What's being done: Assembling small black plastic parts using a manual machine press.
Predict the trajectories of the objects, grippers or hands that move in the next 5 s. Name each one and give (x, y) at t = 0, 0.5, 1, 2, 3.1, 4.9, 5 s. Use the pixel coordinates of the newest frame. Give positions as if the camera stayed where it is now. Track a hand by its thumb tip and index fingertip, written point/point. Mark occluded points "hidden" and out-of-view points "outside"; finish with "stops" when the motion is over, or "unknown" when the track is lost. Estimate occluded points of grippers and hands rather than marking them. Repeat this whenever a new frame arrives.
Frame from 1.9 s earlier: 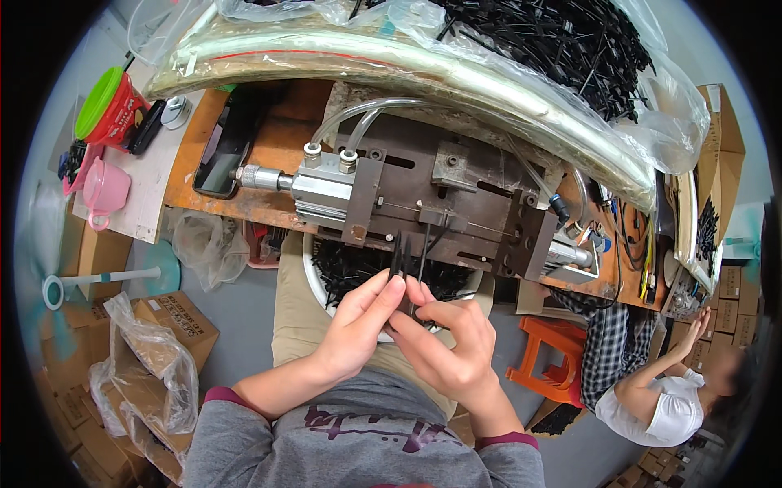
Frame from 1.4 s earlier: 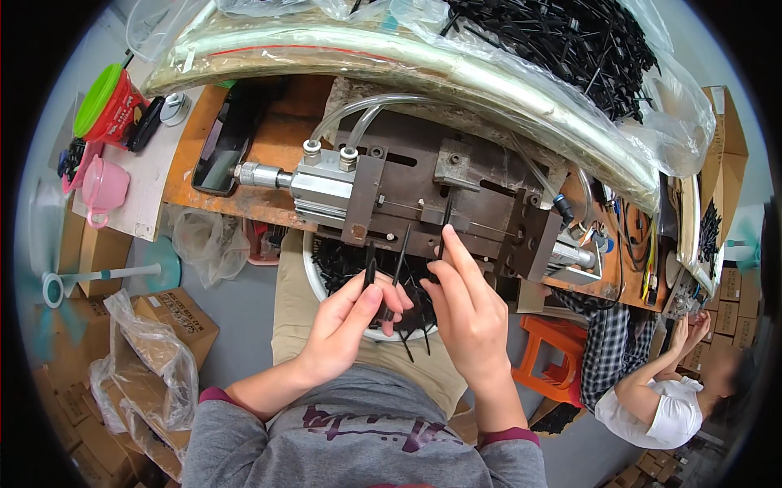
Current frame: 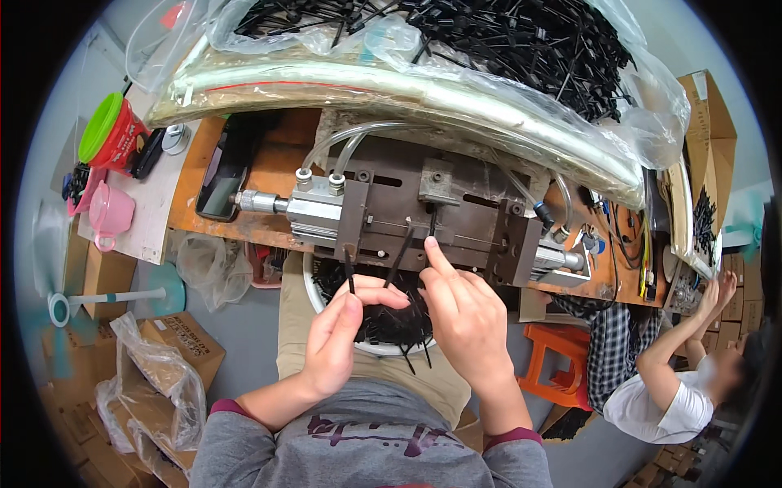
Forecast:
bunch of black plastic sticks: (349, 273) (347, 266) (376, 250) (388, 287) (344, 290) (142, 74) (146, 72)
thin black plastic part: hidden hidden hidden (432, 224) (425, 284) (443, 286) (443, 285)
left hand: (348, 296)/(398, 302) (345, 288)/(398, 283) (387, 319)/(391, 270) (381, 342)/(388, 321) (382, 327)/(386, 287) (161, 79)/(159, 72) (163, 77)/(161, 72)
right hand: (432, 295)/(432, 278) (416, 312)/(420, 296) (428, 300)/(438, 285) (426, 288)/(431, 274) (399, 349)/(417, 332) (463, 276)/(466, 272) (461, 276)/(464, 272)

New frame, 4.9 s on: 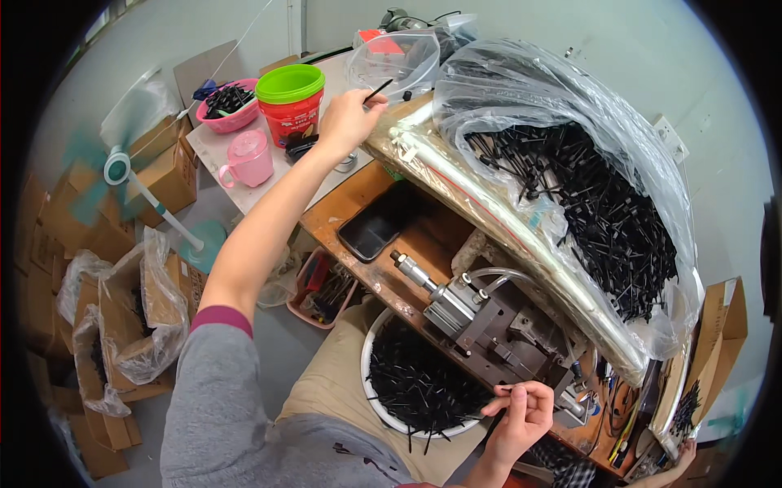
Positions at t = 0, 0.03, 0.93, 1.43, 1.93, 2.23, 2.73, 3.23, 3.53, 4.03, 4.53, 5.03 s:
bunch of black plastic sticks: (378, 90) (377, 90) (418, 80) (401, 24) hidden hidden hidden hidden hidden hidden hidden hidden
thin black plastic part: (505, 390) (505, 389) (499, 406) (502, 401) (521, 367) (516, 359) hidden hidden hidden hidden hidden hidden
left hand: (390, 112)/(388, 102) (388, 109)/(386, 102) (412, 97)/(404, 92) (414, 45)/(401, 25) (489, 213)/(498, 222) (496, 371)/(485, 384) (499, 419)/(474, 418) (395, 16)/(379, 23) (368, 155)/(360, 159) (399, 170)/(405, 153) (414, 162)/(414, 142) (406, 154)/(403, 135)
right hand: (522, 389)/(523, 387) (520, 388)/(521, 387) (511, 392)/(512, 394) (513, 397)/(514, 399) (525, 378)/(534, 362) (520, 368)/(520, 348) (608, 351)/(600, 347) (585, 387)/(579, 378) (559, 402)/(559, 397) (515, 401)/(513, 398) (498, 411)/(499, 408) (498, 414)/(499, 411)

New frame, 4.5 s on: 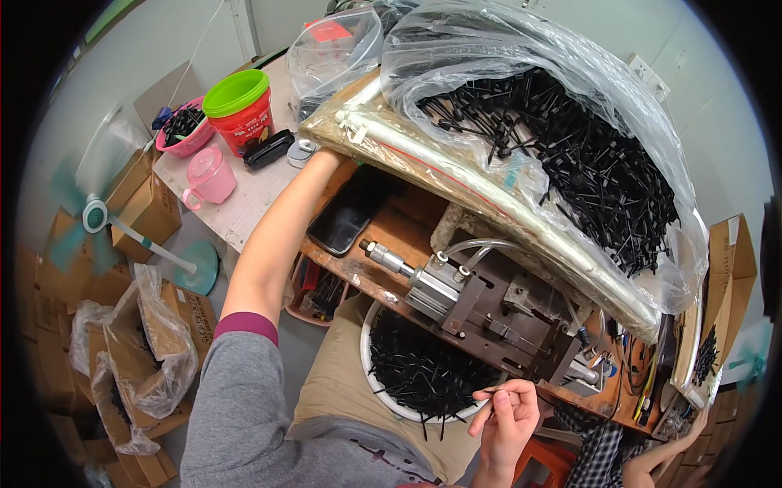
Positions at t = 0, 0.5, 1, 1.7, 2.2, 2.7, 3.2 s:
black plastic stick with block head: hidden hidden hidden (307, 149) (320, 242) (475, 391) (506, 274)
left hand: (371, 142)/(368, 121) (360, 135)/(354, 117) (339, 135)/(339, 124) (318, 143)/(321, 137) (311, 255)/(316, 236) (450, 393)/(475, 377) (469, 284)/(486, 277)
right hand: (500, 392)/(501, 388) (502, 395)/(502, 391) (501, 397)/(501, 393) (507, 396)/(508, 392) (489, 395)/(490, 390) (468, 400)/(474, 381) (563, 373)/(568, 361)

